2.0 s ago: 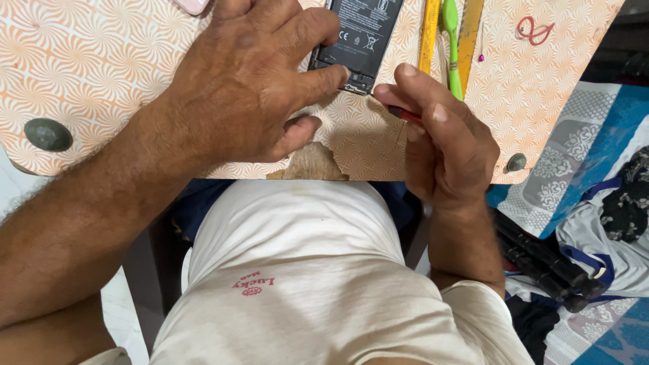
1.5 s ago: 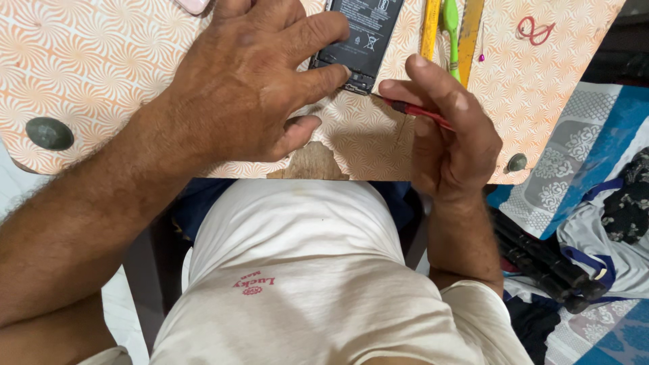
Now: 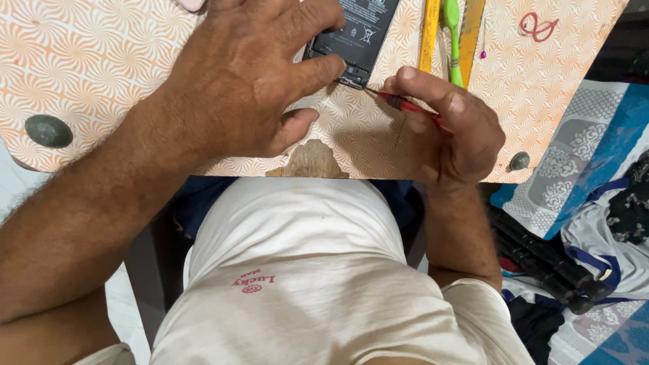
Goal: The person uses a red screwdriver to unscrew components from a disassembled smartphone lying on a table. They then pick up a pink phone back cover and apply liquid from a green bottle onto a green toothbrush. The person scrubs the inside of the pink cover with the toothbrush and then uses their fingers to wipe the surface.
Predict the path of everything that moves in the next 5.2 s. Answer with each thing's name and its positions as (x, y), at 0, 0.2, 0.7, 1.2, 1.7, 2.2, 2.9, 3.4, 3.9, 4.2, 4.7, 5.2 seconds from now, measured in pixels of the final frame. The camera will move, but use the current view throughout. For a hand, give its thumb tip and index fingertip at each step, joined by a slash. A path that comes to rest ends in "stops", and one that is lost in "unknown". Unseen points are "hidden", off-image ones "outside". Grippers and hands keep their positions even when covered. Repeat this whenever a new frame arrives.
left hand: (308, 117)/(326, 76) (305, 120)/(324, 74) (305, 114)/(324, 72) (306, 115)/(324, 71) (305, 113)/(324, 72) (299, 111)/(321, 72) (303, 114)/(323, 72) (306, 115)/(326, 69) (304, 114)/(326, 69) (302, 115)/(330, 65) (305, 106)/(326, 62) (300, 113)/(323, 74)
right hand: (412, 112)/(441, 92) (420, 111)/(439, 101) (415, 113)/(432, 98) (448, 106)/(411, 100) (408, 113)/(436, 101) (447, 108)/(403, 91) (439, 112)/(429, 96) (406, 113)/(445, 95) (420, 109)/(457, 84) (422, 98)/(463, 74) (419, 107)/(468, 73) (415, 117)/(453, 93)

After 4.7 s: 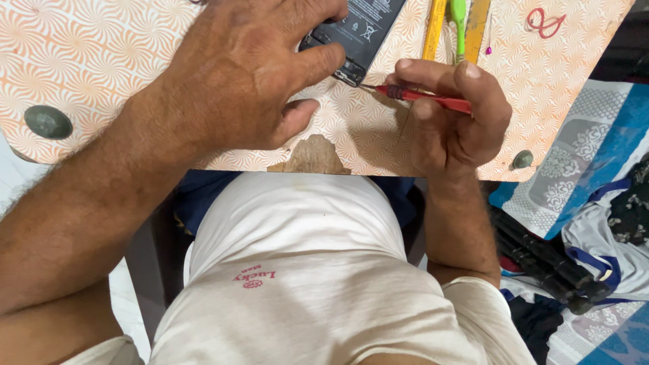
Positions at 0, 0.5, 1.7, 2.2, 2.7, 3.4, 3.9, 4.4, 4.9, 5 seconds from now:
red screwdriver: (417, 96) (411, 109) (403, 109) (410, 104) (415, 120) (413, 121) (561, 72) (499, 54) (532, 62) (532, 62)
opened smartphone with black battery: (369, 12) (368, 9) (373, 10) (372, 7) outside outside (409, 21) stops
green toothbrush: (460, 47) (460, 47) (460, 47) (460, 47) (460, 47) (460, 47) (460, 47) (460, 47) (450, 75) (457, 72)
left hand: (306, 104)/(329, 59) (302, 110)/(326, 71) (316, 77)/(322, 69) (318, 76)/(319, 69) (325, 79)/(331, 65) (315, 77)/(332, 66) (335, 326)/(382, 299) outside (370, 347)/(453, 278) (359, 192)/(383, 116)
right hand: (421, 105)/(471, 71) (417, 114)/(456, 90) (398, 111)/(411, 99) (403, 97)/(432, 69) (391, 112)/(420, 94) (389, 111)/(422, 102) (520, 88)/(535, 91) (481, 73)/(483, 73) (443, 68)/(467, 40) (451, 59)/(478, 30)

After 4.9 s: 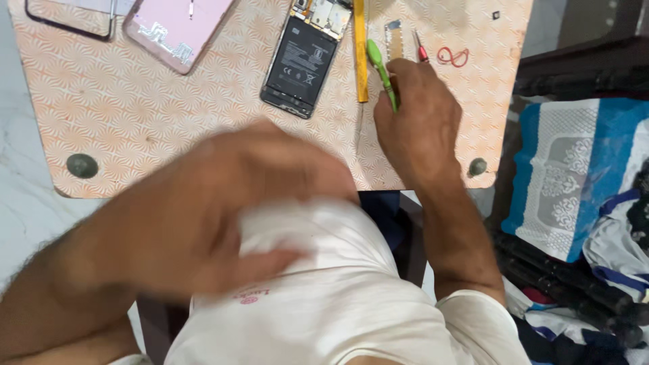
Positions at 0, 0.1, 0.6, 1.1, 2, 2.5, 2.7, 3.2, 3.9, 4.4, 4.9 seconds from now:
opened smartphone with black battery: (306, 53) (306, 53) (325, 39) (325, 33) (308, 59) (313, 70) (314, 72) stops
pink phone back cover: (186, 14) (186, 14) (186, 14) (186, 14) (186, 14) (186, 14) (186, 14) outside (204, 30) (211, 23) (220, 6)
green toothbrush: (390, 93) (396, 91) (383, 26) (415, 63) stops
left hand: (300, 256)/(339, 187) (304, 168)/(309, 113) (328, 77)/outside (327, 75)/outside (301, 67)/(296, 49) (307, 84)/(284, 65) (293, 81)/(278, 64) (166, 2)/outside (199, 51)/(185, 43) (211, 34)/(200, 31) (203, 30)/(200, 7)
right hand: (387, 91)/(393, 66) (391, 84)/(399, 59) (345, 65)/(361, 32) (342, 84)/(348, 58) (333, 80)/(356, 26) (340, 75)/(359, 46) (344, 76)/(360, 51) (336, 74)/(347, 61) (332, 70)/(347, 61) stops

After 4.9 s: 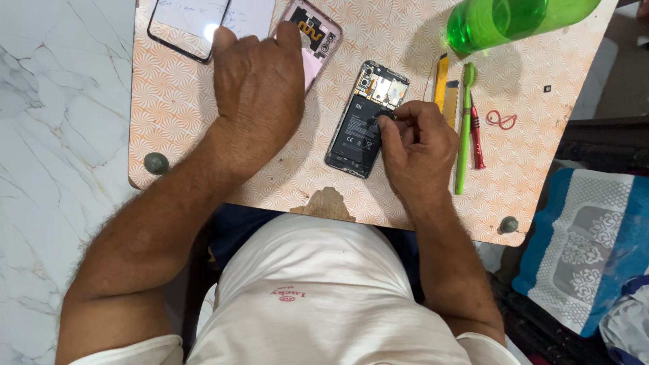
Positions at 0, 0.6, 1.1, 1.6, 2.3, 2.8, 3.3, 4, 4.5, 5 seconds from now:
pink phone back cover: (307, 56) (273, 72) (298, 78) (305, 79) (315, 79) (311, 89) (315, 89) (320, 93) (317, 97) (313, 93)
green toothbrush: (464, 129) (464, 129) (464, 129) (464, 129) (474, 133) (478, 127) (408, 130) (398, 120) (434, 101) (462, 106)
left hand: (282, 69)/(286, 52) (330, 86)/(337, 57) unknown
right hand: (385, 117)/(399, 115) (396, 115)/(411, 117) (385, 125)/(394, 121) (381, 121)/(389, 115) (476, 154)/(491, 141) (481, 152)/(488, 132) (418, 149)/(420, 131) (426, 122)/(404, 118) (459, 104)/(449, 99) (467, 124)/(479, 110)

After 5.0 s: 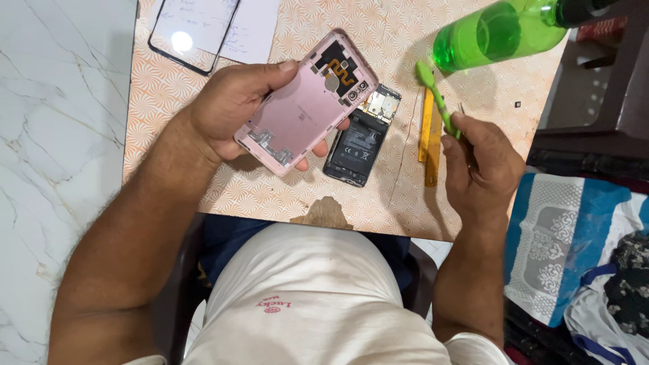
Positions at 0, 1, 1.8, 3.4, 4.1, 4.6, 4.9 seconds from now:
pink phone back cover: (306, 102) (299, 76) (292, 80) (289, 71) (293, 83) (292, 89) (290, 90)
green toothbrush: (446, 117) (475, 152) stops
green spray bottle: (502, 33) (502, 33) (525, 100) (481, 17) (432, 183) (407, 158) (407, 156)
left hand: (291, 62)/(341, 89) (282, 50)/(325, 61) (277, 37)/(332, 54) (269, 20)/(327, 44) (280, 29)/(336, 63) (285, 32)/(342, 66) (282, 37)/(339, 68)
right hand: (449, 133)/(461, 121) (490, 61)/(617, 37) (526, 121)/(597, 27) (481, 42)/outside (470, 188)/(450, 65) (384, 161)/(421, 74) (382, 154)/(427, 81)

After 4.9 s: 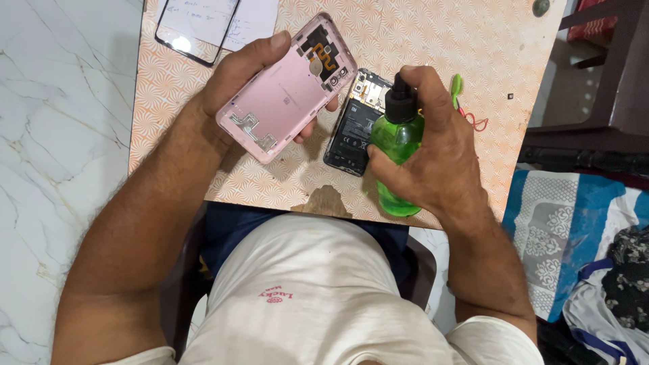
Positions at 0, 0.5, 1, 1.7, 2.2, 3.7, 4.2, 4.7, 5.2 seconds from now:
pink phone back cover: (287, 88) (287, 91) (283, 93) (282, 89) (284, 91) (285, 93) (267, 109) (293, 89) (292, 88)
green toothbrush: (455, 98) (455, 98) (455, 98) (455, 98) (455, 98) (455, 98) (455, 98) (455, 98) (443, 113)
green spray bottle: (399, 149) (397, 140) (372, 148) (293, 177) (293, 195) (302, 189) (349, 122) (385, 70) (415, 27)
left hand: (279, 38)/(332, 69) (286, 40)/(333, 75) (284, 40)/(331, 69) (273, 37)/(322, 78) (272, 39)/(321, 71) (278, 45)/(322, 71) (261, 64)/(309, 85) (283, 50)/(330, 72) (280, 36)/(329, 64)
right hand: (375, 149)/(414, 76) (374, 139)/(420, 59) (352, 150)/(399, 63) (297, 174)/(309, 102) (306, 202)/(305, 136) (316, 192)/(317, 133) unknown

